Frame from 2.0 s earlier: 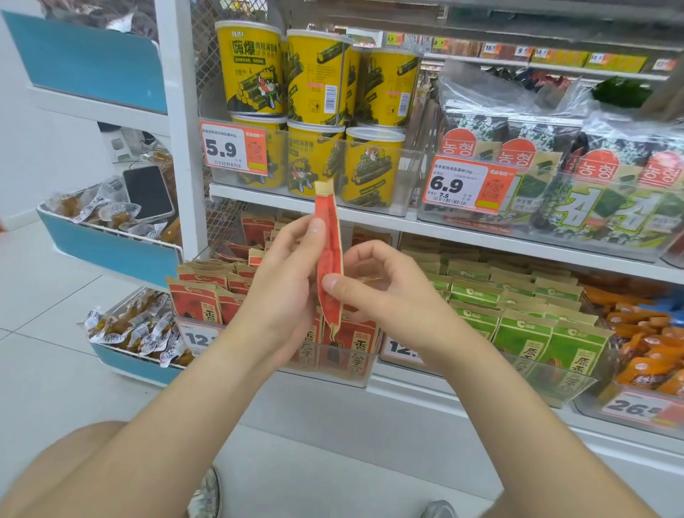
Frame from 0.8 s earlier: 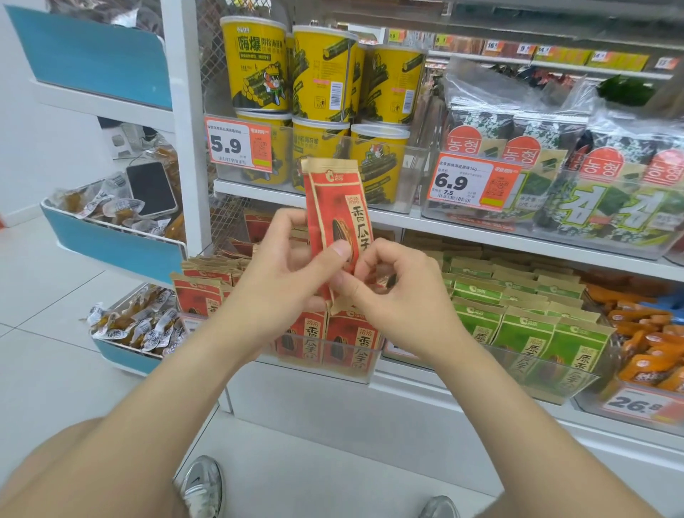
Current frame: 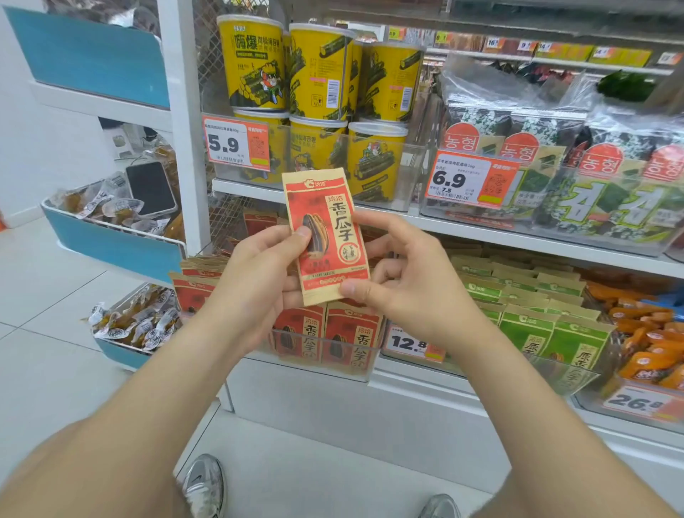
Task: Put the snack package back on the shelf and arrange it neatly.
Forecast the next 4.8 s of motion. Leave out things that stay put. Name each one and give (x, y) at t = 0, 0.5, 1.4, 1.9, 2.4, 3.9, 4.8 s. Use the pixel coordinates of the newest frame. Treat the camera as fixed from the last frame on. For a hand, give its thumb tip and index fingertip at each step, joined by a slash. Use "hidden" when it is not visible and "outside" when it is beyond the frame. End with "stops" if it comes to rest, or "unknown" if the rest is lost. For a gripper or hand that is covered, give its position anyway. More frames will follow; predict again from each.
red sunflower seed packet: (326, 235) (322, 272) (337, 292) (347, 259) (327, 234) hidden hidden
left hand: (307, 230)/(324, 233) (310, 243)/(330, 279) (329, 244)/(326, 289) (289, 208)/(290, 264) (328, 294)/(311, 275) (306, 309)/(307, 276) (313, 287)/(318, 284)
right hand: (343, 287)/(353, 213) (322, 326)/(318, 255) (369, 237)/(367, 228) (360, 256)/(367, 243) (340, 232)/(332, 221) (313, 267)/(326, 234) (343, 280)/(365, 290)

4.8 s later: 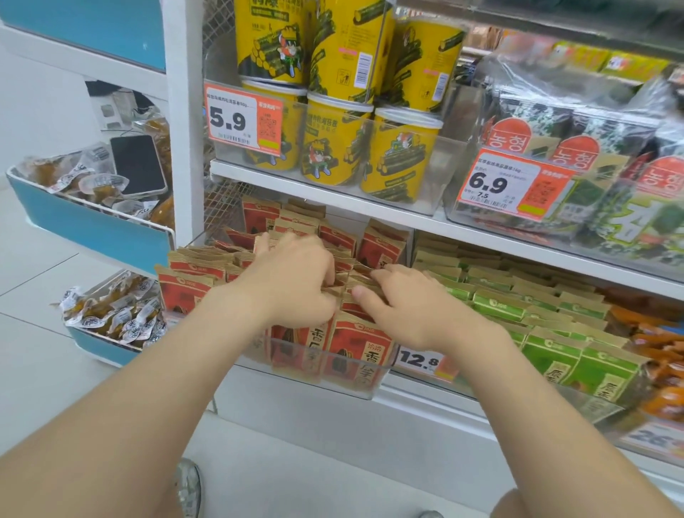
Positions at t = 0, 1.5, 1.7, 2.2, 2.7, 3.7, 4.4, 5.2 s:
red sunflower seed packet: (357, 349) (358, 335) (387, 278) (385, 267) (391, 290) (387, 270) (411, 280) (399, 312)
left hand: (322, 294)/(326, 290) (320, 286)/(341, 292) (338, 267)/(346, 277) (365, 234)/(358, 223) (423, 231)/(415, 248) (382, 242)/(388, 252) (412, 350)/(405, 334) (394, 390)/(393, 327)
right hand: (356, 287)/(377, 299) (383, 327)/(382, 331) (417, 263)/(425, 256) (449, 227)/(417, 237) (425, 251)/(419, 266) (390, 286)/(405, 275) (423, 334)/(429, 367) (423, 355)/(420, 388)

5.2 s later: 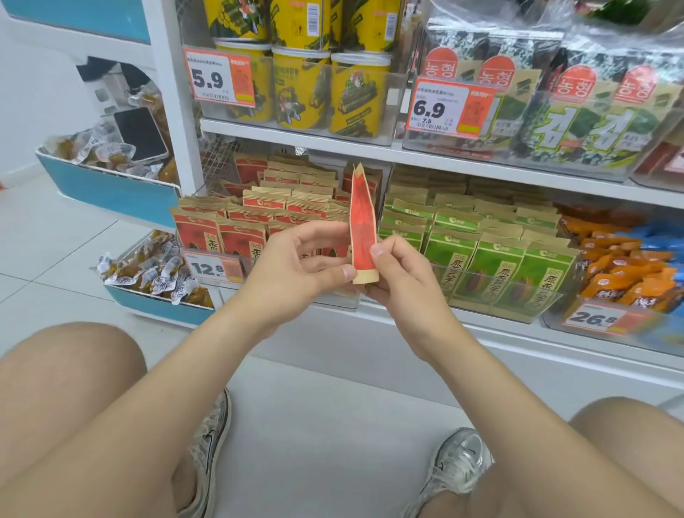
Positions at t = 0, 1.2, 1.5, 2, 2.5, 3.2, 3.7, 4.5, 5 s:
red sunflower seed packet: (362, 226) (346, 295) (350, 300) (354, 329) (357, 323) (347, 326) (373, 270) (361, 294) (353, 322)
left hand: (351, 273)/(349, 230) (326, 270)/(340, 261) (361, 294)/(335, 288) (345, 289)/(336, 303) (348, 288)/(344, 301) (336, 274)/(337, 294) (356, 299)/(349, 255) (335, 285)/(349, 264) (345, 289)/(353, 281)
right hand: (374, 248)/(371, 270) (358, 290)/(358, 270) (368, 270)/(360, 294) (356, 287)/(352, 295) (378, 276)/(365, 289) (367, 288)/(354, 301) (413, 268)/(395, 266) (348, 293)/(353, 263) (363, 282)/(364, 295)

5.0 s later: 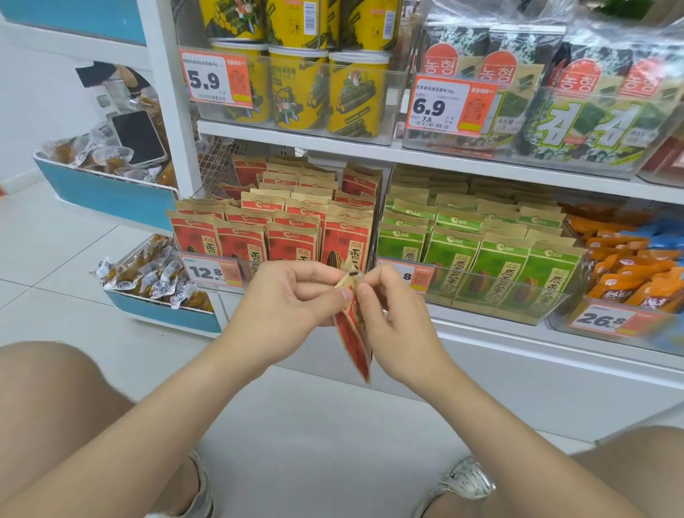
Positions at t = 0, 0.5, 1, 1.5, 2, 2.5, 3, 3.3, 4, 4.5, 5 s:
red sunflower seed packet: (354, 326) (359, 314) (353, 335) (336, 298) (341, 266) (357, 232) (351, 231) (339, 256) (337, 271) stops
red sunflower seed packet: hidden hidden hidden hidden hidden hidden hidden hidden (346, 230) (363, 179) (341, 298)
left hand: (345, 291)/(353, 283) (344, 291)/(355, 270) (351, 295)/(344, 287) (319, 268)/(316, 229) (287, 234)/(288, 236) (310, 262)/(315, 252) (296, 265)/(315, 220) (299, 264)/(311, 220) (312, 271)/(323, 233) (313, 273)/(324, 234) (336, 250)/(340, 237)
right hand: (363, 284)/(365, 297) (361, 282)/(356, 276) (363, 284)/(362, 303) (344, 291)/(336, 293) (355, 279)/(357, 273) (353, 257)/(373, 217) (364, 240)/(369, 226) (360, 236)/(355, 225) (358, 236)/(348, 205) (395, 166)/(393, 163) (358, 238)/(356, 233)

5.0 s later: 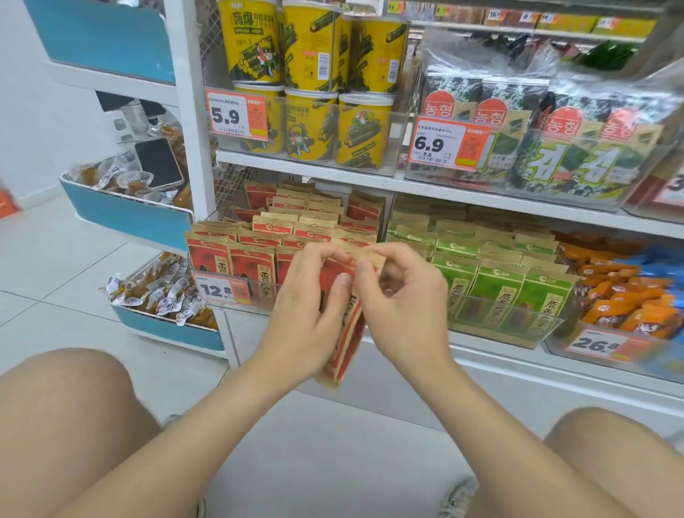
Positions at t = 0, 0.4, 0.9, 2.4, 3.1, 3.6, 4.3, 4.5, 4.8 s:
red sunflower seed packet: (347, 318) (339, 337) (345, 332) (362, 261) (324, 300) (333, 301) (346, 322) (340, 328) (353, 330)
left hand: (344, 273)/(348, 261) (359, 276)/(352, 278) (362, 277)/(352, 282) (346, 288)/(347, 273) (327, 267)/(316, 255) (310, 253)/(327, 257) (338, 275)/(345, 271) (339, 279)/(347, 275) (347, 284)/(355, 282)
right hand: (364, 262)/(362, 258) (367, 284)/(356, 286) (368, 280)/(358, 293) (369, 267)/(361, 297) (344, 298)/(347, 298) (356, 297)/(351, 303) (340, 294)/(356, 280) (339, 295)/(350, 299) (362, 294)/(359, 305)

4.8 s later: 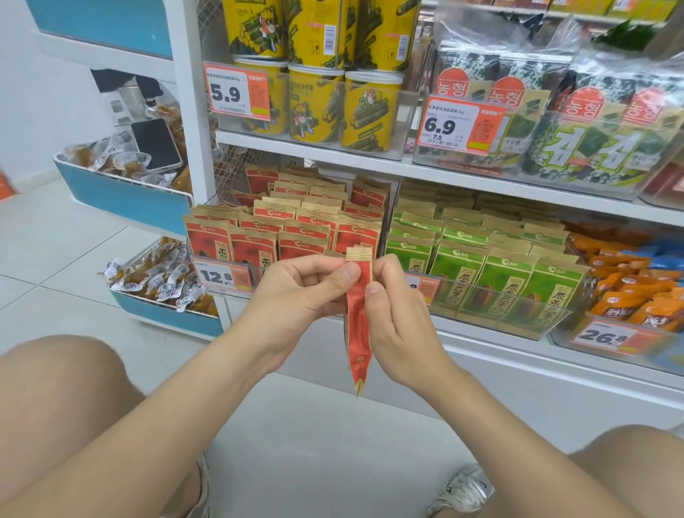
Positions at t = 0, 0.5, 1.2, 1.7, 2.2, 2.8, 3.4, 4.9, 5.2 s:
red sunflower seed packet: (358, 318) (371, 283) (363, 243) (358, 242) (369, 268) (348, 310) (361, 284) hidden hidden
left hand: (353, 271)/(360, 269) (360, 293)/(370, 272) (349, 275)/(350, 251) (342, 267)/(346, 230) (342, 279)/(354, 275) (343, 256)/(363, 263) (353, 235)/(365, 238) unknown
right hand: (368, 281)/(364, 293) (387, 253)/(388, 272) (364, 276)/(368, 276) (346, 280)/(376, 265) (388, 250)/(384, 237) (388, 257)/(368, 267) (367, 259)/(366, 248) unknown

